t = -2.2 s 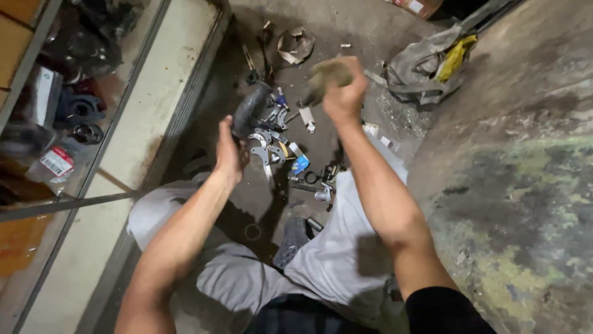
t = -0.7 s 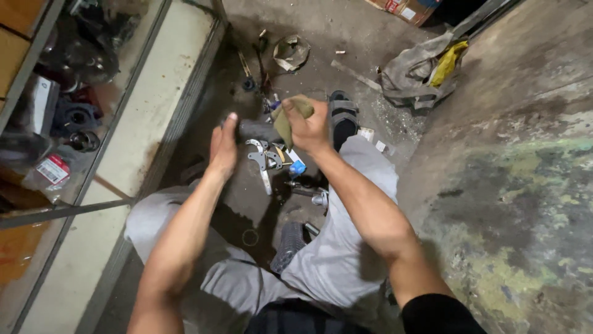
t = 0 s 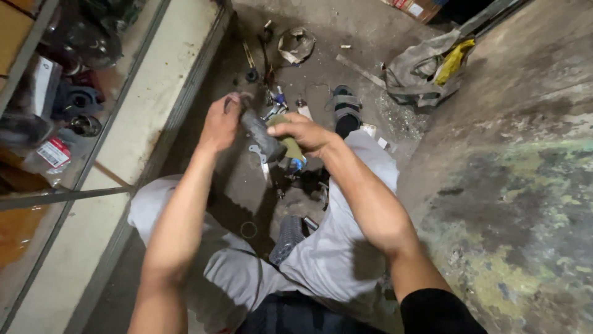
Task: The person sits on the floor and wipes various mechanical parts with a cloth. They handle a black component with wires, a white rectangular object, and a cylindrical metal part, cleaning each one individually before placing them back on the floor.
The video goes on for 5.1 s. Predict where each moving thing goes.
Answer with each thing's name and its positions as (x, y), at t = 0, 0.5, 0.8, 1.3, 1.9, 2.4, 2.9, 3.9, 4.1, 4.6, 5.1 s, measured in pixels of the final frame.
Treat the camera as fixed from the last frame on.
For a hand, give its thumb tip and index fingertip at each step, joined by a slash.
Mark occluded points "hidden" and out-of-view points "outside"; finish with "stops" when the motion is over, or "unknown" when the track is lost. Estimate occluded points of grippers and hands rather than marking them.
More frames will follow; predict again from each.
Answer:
dark cylindrical throttle grip: (260, 133) (272, 80) (277, 86) (269, 86) (279, 106) (264, 102) (287, 117) (267, 108) (257, 96) (281, 116) (305, 131)
olive green cloth: (288, 140) (286, 110) (280, 118) (278, 125) (326, 83) (300, 108) (330, 87) (307, 99) (321, 80) (310, 97) (325, 87)
left hand: (238, 96)/(244, 105) (271, 121)/(255, 106) (256, 113)/(241, 91) (252, 111)/(235, 91) (257, 125)/(245, 103) (248, 124)/(243, 103) (245, 133)/(253, 121) (236, 108)/(233, 106) (231, 109)/(221, 95) (271, 143)/(263, 116) (273, 160)/(284, 145)
right hand: (272, 131)/(265, 132) (269, 106)/(273, 100) (281, 103)/(274, 89) (281, 116)/(270, 113) (313, 78)/(307, 76) (294, 105)/(285, 85) (349, 58)/(323, 69) (318, 76)/(289, 69) (340, 64)/(309, 54) (296, 85)/(296, 86) (325, 61)/(317, 74)

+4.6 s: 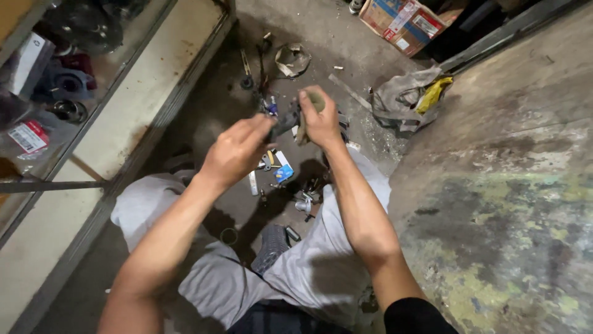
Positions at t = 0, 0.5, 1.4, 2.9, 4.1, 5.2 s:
dark cylindrical throttle grip: (283, 122) (306, 138) (295, 109) (234, 106) (246, 107) (254, 108)
olive green cloth: (310, 109) (325, 102) (321, 76) (301, 96) (287, 104) (295, 104)
left hand: (272, 146)/(269, 120) (272, 163)/(286, 149) (284, 136)/(274, 131) (207, 116)/(215, 102) (218, 121)/(211, 103) (225, 125)/(218, 106)
right hand: (299, 96)/(298, 97) (327, 78)/(318, 88) (341, 71)/(323, 64) (309, 80)/(306, 64) (282, 95)/(273, 98) (296, 88)/(289, 85)

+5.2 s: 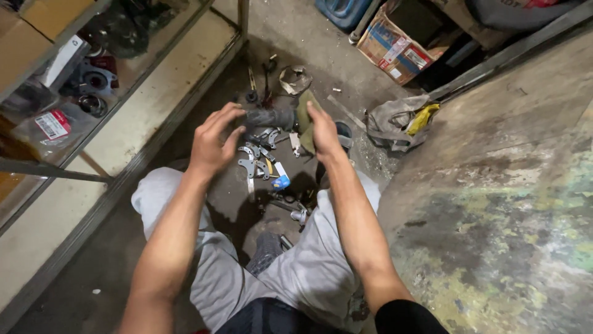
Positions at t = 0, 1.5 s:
olive green cloth: (305, 119) (291, 95)
left hand: (242, 130)/(240, 111) (264, 136)/(255, 127)
right hand: (308, 104)/(301, 101) (284, 89)/(287, 89)

